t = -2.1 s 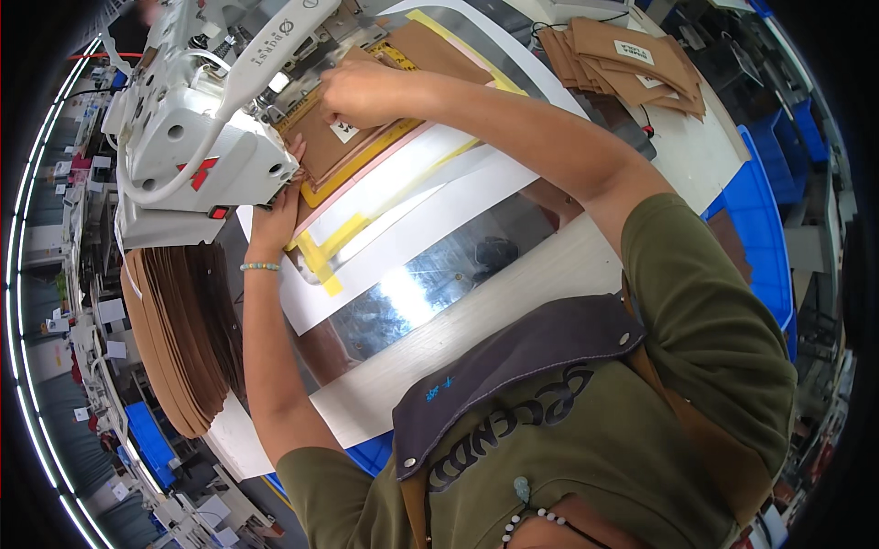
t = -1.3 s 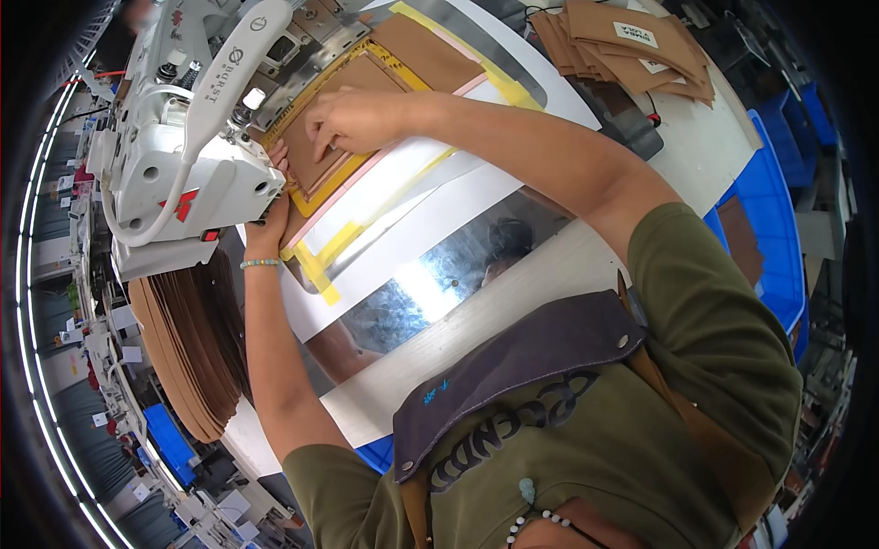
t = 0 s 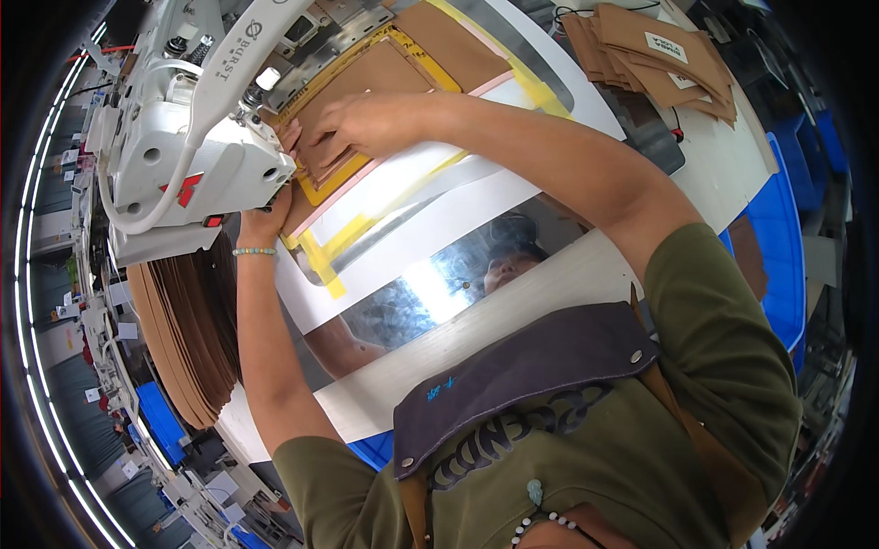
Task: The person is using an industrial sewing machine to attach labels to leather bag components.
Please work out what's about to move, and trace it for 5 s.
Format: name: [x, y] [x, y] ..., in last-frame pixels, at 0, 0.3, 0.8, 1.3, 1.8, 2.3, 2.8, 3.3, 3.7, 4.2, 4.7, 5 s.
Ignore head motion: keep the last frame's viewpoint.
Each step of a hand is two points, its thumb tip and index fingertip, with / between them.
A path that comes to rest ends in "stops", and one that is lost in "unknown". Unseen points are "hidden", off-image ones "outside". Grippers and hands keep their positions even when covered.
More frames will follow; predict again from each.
large brown bag panel: [412, 69] [411, 67] [408, 63] [414, 62] [405, 143] [414, 171] [404, 161] [407, 161] [388, 169] [363, 182] [339, 201] [325, 215]
brown pocket piece with white label: [354, 117] [354, 117] [352, 111] [355, 108] [371, 139] [389, 166] [395, 159] [397, 160] [387, 167] [362, 182] [333, 203] [316, 218]
left hand: [290, 159]/[297, 135] [291, 154]/[297, 131] [289, 166]/[290, 144] [276, 173]/[277, 157] [256, 197]/[264, 190] [291, 218]/[291, 202] [347, 213]/[346, 180] [360, 212]/[355, 177] [372, 203]/[367, 168] [370, 207]/[363, 172] [362, 209]/[355, 177] [353, 212]/[345, 180]
right hand: [354, 143]/[322, 167] [354, 142]/[323, 167] [349, 145]/[322, 164] [334, 128]/[313, 132] [345, 152]/[320, 160] [366, 165]/[343, 173] [448, 123]/[425, 103] [446, 125]/[426, 102] [440, 128]/[422, 107] [412, 148]/[395, 126] [382, 170]/[370, 152] [365, 185]/[357, 166]

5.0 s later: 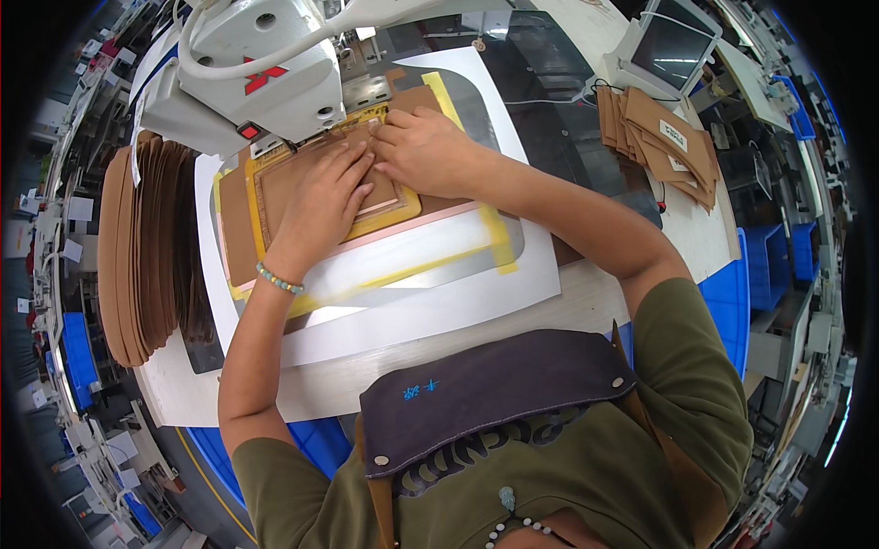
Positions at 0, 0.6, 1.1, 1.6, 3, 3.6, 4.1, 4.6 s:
large brown bag panel: [336, 181] [323, 189] [316, 192] [318, 189] [320, 141] [330, 132] [315, 145] [365, 119]
brown pocket piece with white label: [327, 181] [303, 192] [301, 194] [301, 191] [295, 148] [302, 142] [290, 148] [340, 118]
left hand: [364, 187]/[368, 156] [333, 206]/[336, 176] [323, 215]/[330, 187] [333, 230]/[344, 189] [323, 181]/[336, 155] [284, 156]/[287, 148] [219, 156]/[206, 153] [258, 138]/[248, 145]
right hand: [383, 168]/[381, 149] [427, 140]/[421, 123] [383, 190]/[367, 175] [378, 246]/[366, 219] [376, 200]/[363, 171] [388, 183]/[375, 156] [422, 200]/[403, 183] [442, 191]/[430, 172]

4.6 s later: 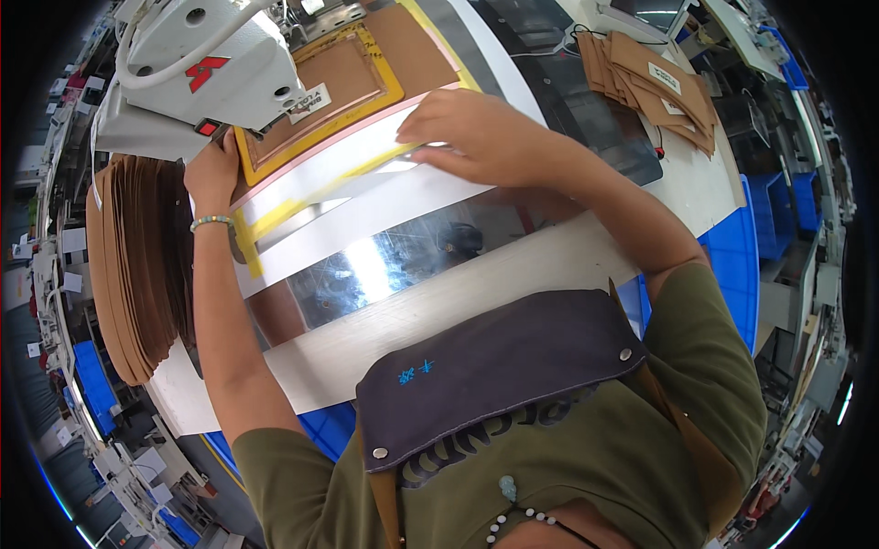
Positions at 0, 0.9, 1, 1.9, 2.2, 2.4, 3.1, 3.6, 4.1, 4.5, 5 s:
large brown bag panel: [336, 96] [219, 225] [213, 248] [229, 417] [293, 461] [293, 452] stops
brown pocket piece with white label: [310, 99] [222, 243] [217, 267] [246, 434] [303, 464] stops
small white slip: hidden [415, 173] [409, 165] [435, 158] [431, 151] [433, 147] [440, 108] [339, 101] [327, 109] [434, 62] [431, 59]
left hand: [229, 133]/[220, 143] [205, 300]/[211, 314] [201, 327]/[209, 336] [246, 472]/[253, 471] [317, 489]/[322, 497] [297, 465]/[296, 476] [216, 472]/[213, 474] [317, 201]/[302, 161] [337, 176]/[310, 138] [328, 176]/[308, 138] [330, 172]/[308, 138]
right hand: [421, 156]/[407, 138] [446, 174]/[423, 163] [447, 172]/[425, 161] [456, 154]/[455, 149] [458, 154]/[455, 148] [460, 149]/[456, 146] [458, 96]/[451, 87] [344, 104]/[344, 100] [340, 104]/[349, 97] [434, 58]/[431, 58] [445, 66]/[431, 56]

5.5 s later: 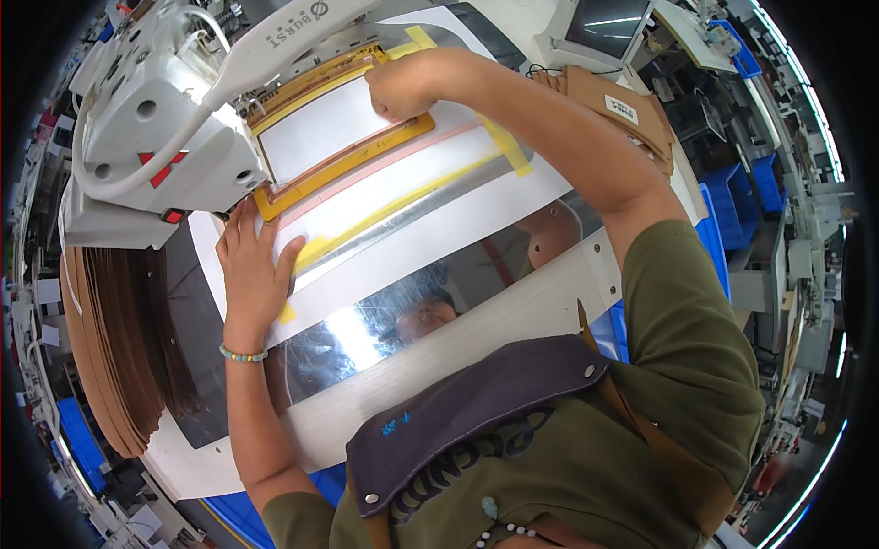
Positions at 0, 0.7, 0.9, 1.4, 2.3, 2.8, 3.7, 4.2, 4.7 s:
large brown bag panel: hidden [80, 363] [80, 363] [83, 368] [190, 300] [204, 266] [328, 129] [342, 124] [340, 125]
left hand: [293, 240]/[273, 206] [283, 230]/[244, 203] [113, 276]/[109, 275] [67, 313]/[71, 320] [223, 370]/[215, 361] [185, 373]/[178, 349] [226, 243]/[209, 216] [265, 261]/[261, 228] [260, 258]/[243, 223]
right hand: [408, 114]/[404, 122] [352, 137]/[320, 132] [420, 104]/[393, 99] [420, 98]/[403, 94] [280, 254]/[267, 252] [295, 234]/[285, 233] [468, 132]/[464, 130] [488, 129]/[477, 118] [475, 150]/[467, 112]

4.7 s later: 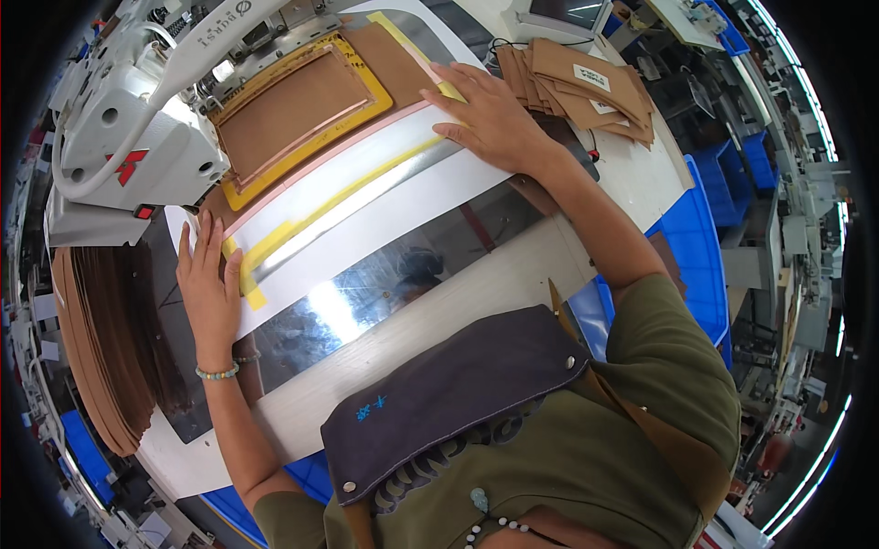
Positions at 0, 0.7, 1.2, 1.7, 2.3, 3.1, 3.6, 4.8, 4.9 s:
large brown bag panel: [305, 115] [303, 115] [303, 117] [303, 117] [303, 117] [340, 78] [353, 90] stops
brown pocket piece with white label: [589, 80] [589, 80] [589, 80] [589, 80] [565, 18] [280, 119] [302, 114] [290, 127] [293, 124]
left hand: [234, 251]/[216, 218] [234, 257]/[218, 226] [233, 260]/[216, 234] [218, 259]/[207, 232] [200, 251]/[188, 221] [234, 177]/[240, 149] [239, 161]/[246, 136] [211, 185]/[209, 166] [211, 185]/[207, 166]

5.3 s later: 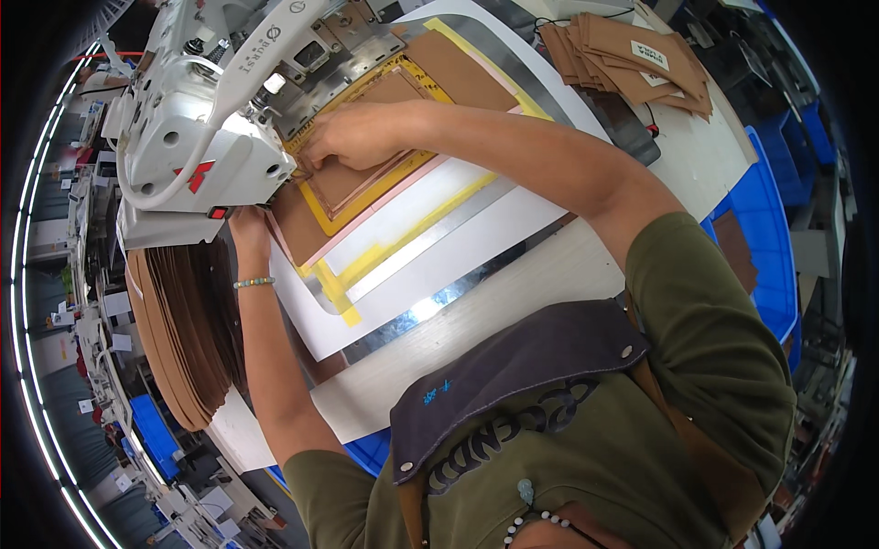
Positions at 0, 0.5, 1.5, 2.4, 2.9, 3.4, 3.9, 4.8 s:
large brown bag panel: [396, 151] [407, 170] [393, 164] [353, 191] [329, 215] [308, 233] [306, 237] [300, 227]
brown pocket piece with white label: [367, 147] [386, 164] [386, 164] [349, 193] [326, 213] [304, 234] [296, 239] [291, 229]
left hand: [257, 202]/[259, 192] [283, 210]/[284, 196] [364, 212]/[360, 177] [370, 206]/[360, 173] [357, 210]/[346, 181] [338, 215]/[327, 188] [320, 219]/[318, 195] [338, 265]/[335, 221]
right hand: [341, 158]/[317, 168] [361, 179]/[339, 187] [433, 128]/[418, 109] [392, 163]/[385, 143] [368, 182]/[362, 161] [349, 208]/[332, 181] [368, 256]/[346, 242] [369, 213]/[355, 197]

